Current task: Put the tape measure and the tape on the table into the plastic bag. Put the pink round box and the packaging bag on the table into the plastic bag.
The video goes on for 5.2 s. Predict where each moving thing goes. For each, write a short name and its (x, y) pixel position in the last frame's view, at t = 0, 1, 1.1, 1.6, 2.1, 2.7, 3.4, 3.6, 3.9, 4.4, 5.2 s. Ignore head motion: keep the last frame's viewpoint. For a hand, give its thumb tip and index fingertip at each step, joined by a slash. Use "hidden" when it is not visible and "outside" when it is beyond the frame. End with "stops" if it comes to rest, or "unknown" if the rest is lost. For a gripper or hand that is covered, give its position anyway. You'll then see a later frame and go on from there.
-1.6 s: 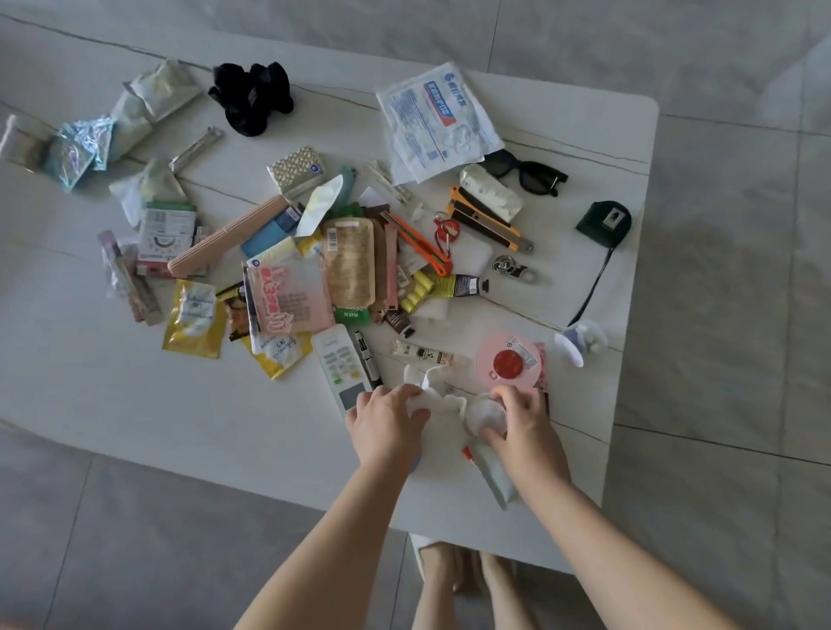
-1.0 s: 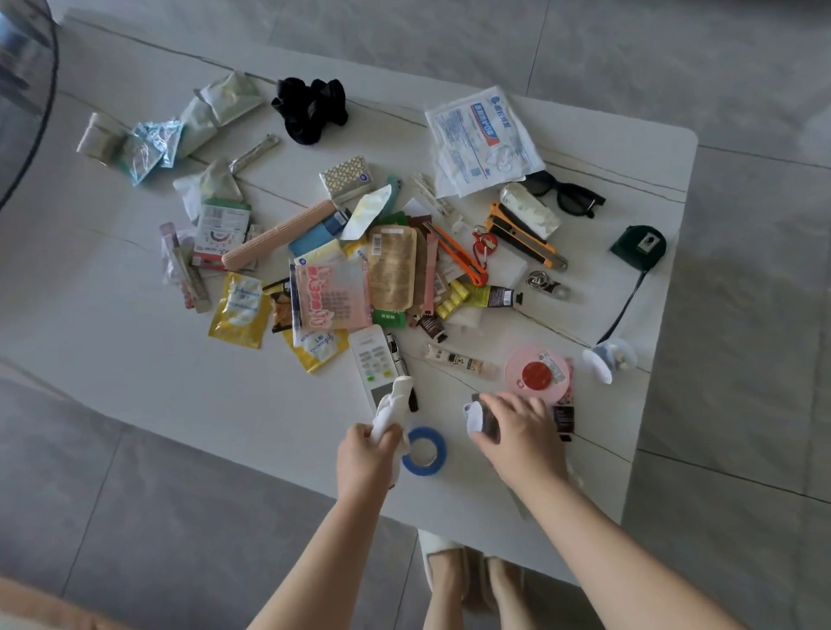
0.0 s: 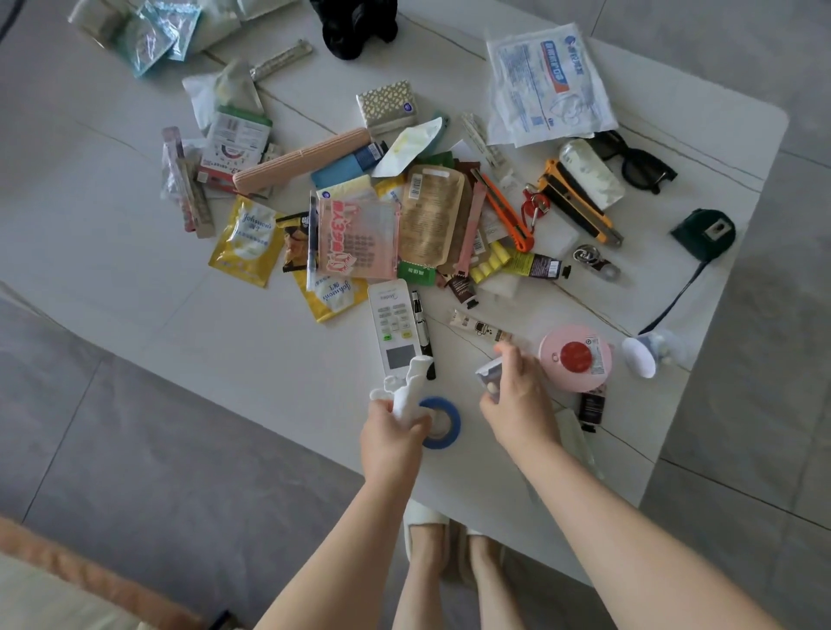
white plastic clip-like tool: (409, 392) hidden hidden hidden hidden hidden outside outside hidden hidden hidden
blue tape roll: (436, 422) outside hidden hidden hidden hidden outside outside hidden hidden hidden
clear jar with dark contents: (493, 377) (240, 465) hidden hidden hidden hidden outside hidden hidden hidden hidden
left hand: (424, 416)/(405, 409) outside unknown
right hand: (492, 392)/(496, 348) (139, 586)/(206, 357) unknown

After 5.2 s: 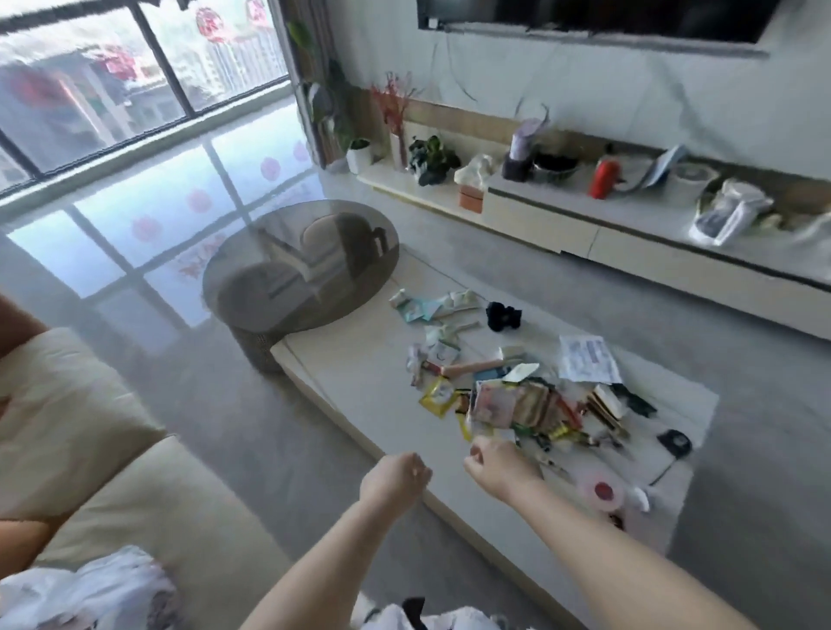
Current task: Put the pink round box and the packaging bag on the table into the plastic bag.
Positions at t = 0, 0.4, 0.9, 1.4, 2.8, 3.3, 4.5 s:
pink round box: (604, 491) (604, 491) (604, 491) (604, 491) (566, 534) (569, 533) (422, 381)
pale green packaging bag: hidden (579, 551) (579, 551) (582, 553) (594, 524) (593, 529) (471, 386)
pink tube with black cap: (617, 518) (617, 518) (617, 518) (617, 518) (622, 498) (621, 501) hidden
left hand: (426, 465)/(424, 470) (543, 468)/(534, 478) (591, 468)/(584, 473) (600, 487)/(589, 472) (572, 530)/(561, 529) (582, 531)/(566, 531) (428, 367)/(435, 374)
right hand: (468, 453)/(472, 457) (607, 486)/(604, 491) (634, 508)/(637, 512) (607, 536)/(635, 535) (601, 507)/(616, 519) (601, 512)/(618, 523) (478, 373)/(481, 358)

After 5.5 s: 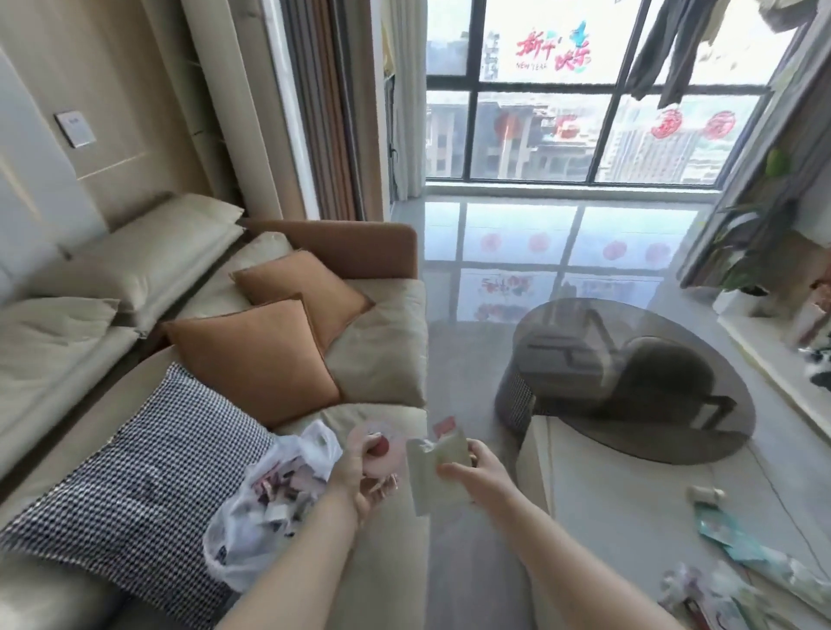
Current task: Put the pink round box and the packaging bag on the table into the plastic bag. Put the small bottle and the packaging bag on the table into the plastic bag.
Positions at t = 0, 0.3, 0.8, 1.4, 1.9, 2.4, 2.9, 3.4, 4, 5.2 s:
pink round box: (378, 448) (314, 480) (253, 494) (273, 482) (295, 485) stops
pale green packaging bag: (438, 473) (394, 471) (330, 477) (304, 492) (307, 515) (307, 515) (307, 515) hidden hidden hidden
pink tube with black cap: (445, 427) (391, 423) (312, 426) hidden hidden hidden hidden hidden hidden hidden
left hand: (385, 439)/(389, 447) (318, 467)/(324, 470) (255, 482)/(251, 482) (265, 464)/(256, 463) (265, 484)/(268, 480) (334, 463)/(336, 459) (546, 548)/(532, 548) outside outside outside
right hand: (438, 469)/(446, 448) (390, 467)/(390, 443) (323, 461)/(323, 437) (280, 465)/(287, 452) (301, 463)/(303, 451) (368, 452)/(369, 440) (566, 557)/(569, 552) outside outside outside

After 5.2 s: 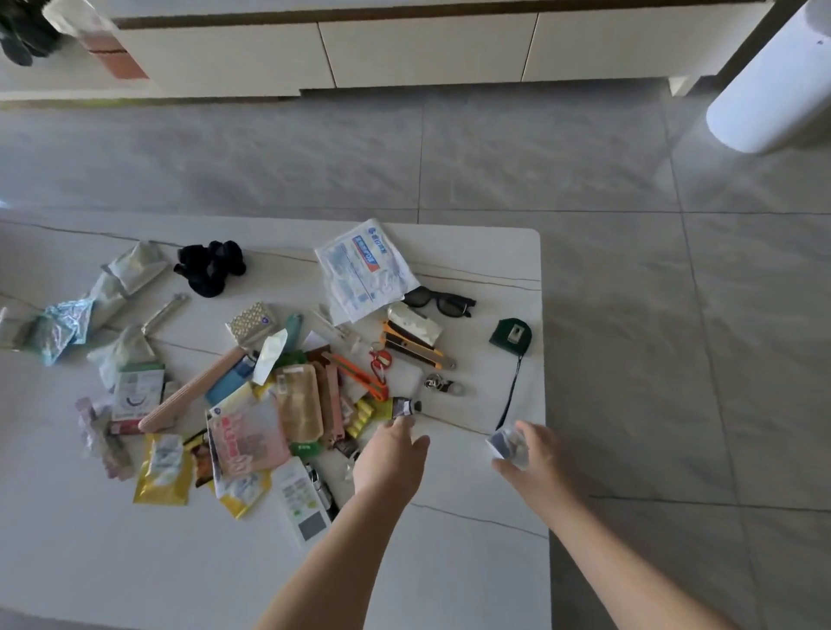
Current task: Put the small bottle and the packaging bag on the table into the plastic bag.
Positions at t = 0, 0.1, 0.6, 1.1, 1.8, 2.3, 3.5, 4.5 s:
small clear jar with white lid: (508, 444) (505, 443) (489, 439) (448, 410) (434, 412) (444, 424) hidden hidden
yellow-green tube with black cap: (399, 408) (399, 408) (406, 406) (388, 407) (380, 430) (377, 432) hidden hidden
left hand: (422, 429)/(410, 410) (419, 426)/(404, 403) (404, 411)/(400, 389) (393, 387)/(389, 392) (390, 434)/(376, 431) (402, 437)/(394, 448) unknown
right hand: (495, 464)/(511, 438) (487, 459)/(506, 428) (478, 436)/(481, 408) (429, 415)/(439, 383) (422, 419)/(425, 384) (426, 428)/(438, 399) unknown

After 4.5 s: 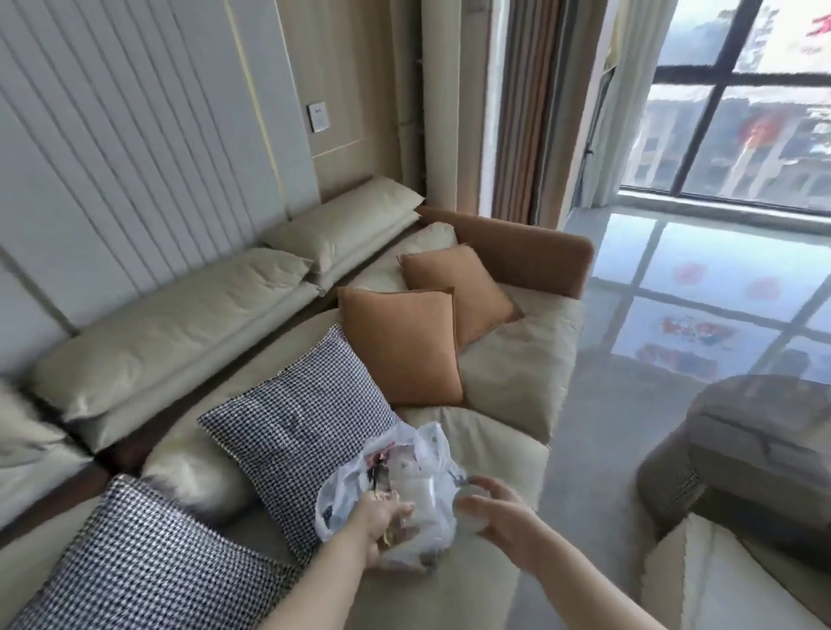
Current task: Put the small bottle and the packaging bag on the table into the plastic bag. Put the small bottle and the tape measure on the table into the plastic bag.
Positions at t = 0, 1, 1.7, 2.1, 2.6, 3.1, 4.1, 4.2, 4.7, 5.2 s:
small clear jar with white lid: (471, 509) (395, 446) hidden hidden hidden hidden hidden hidden hidden hidden
yellow-green tube with black cap: (382, 491) (357, 456) (362, 442) hidden hidden hidden hidden hidden hidden hidden
small translucent white packet: (415, 495) (377, 482) hidden hidden hidden hidden hidden hidden hidden hidden
left hand: (415, 512)/(412, 507) (369, 468)/(360, 469) (402, 449)/(401, 448) (476, 464)/(482, 458) outside outside unknown
right hand: (457, 506)/(459, 480) (388, 449)/(389, 439) (415, 452)/(422, 436) (516, 473)/(517, 451) outside outside unknown

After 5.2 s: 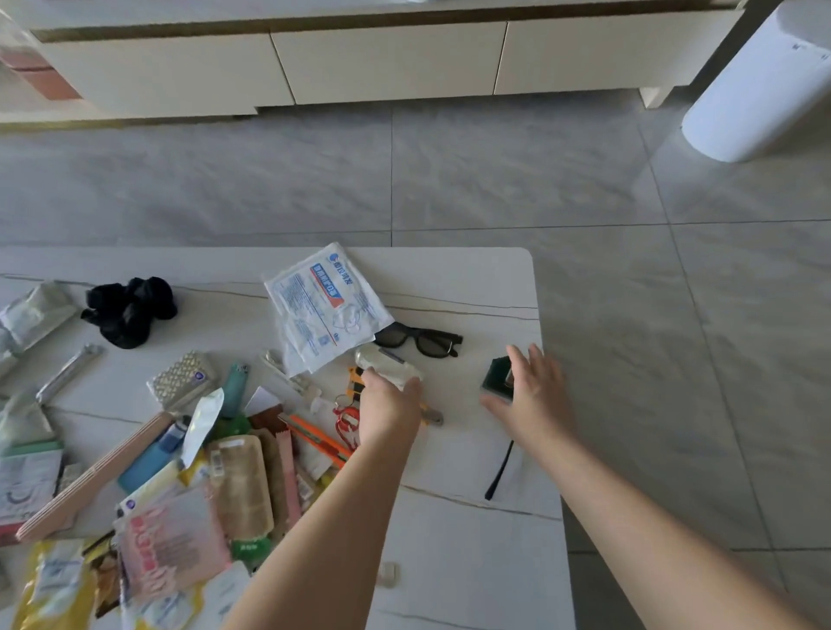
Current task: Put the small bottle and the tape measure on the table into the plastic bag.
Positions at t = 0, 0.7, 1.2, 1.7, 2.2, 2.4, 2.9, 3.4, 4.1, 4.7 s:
small white bottle: (388, 368) (394, 366) (315, 473) hidden hidden hidden hidden hidden hidden hidden
dark green tape measure: (501, 378) (482, 409) (459, 480) hidden hidden hidden hidden hidden hidden hidden
left hand: (411, 375)/(377, 371) (421, 375)/(406, 392) (350, 490)/(340, 501) unknown
right hand: (483, 389)/(511, 343) (475, 423)/(491, 386) (420, 534)/(452, 454) unknown

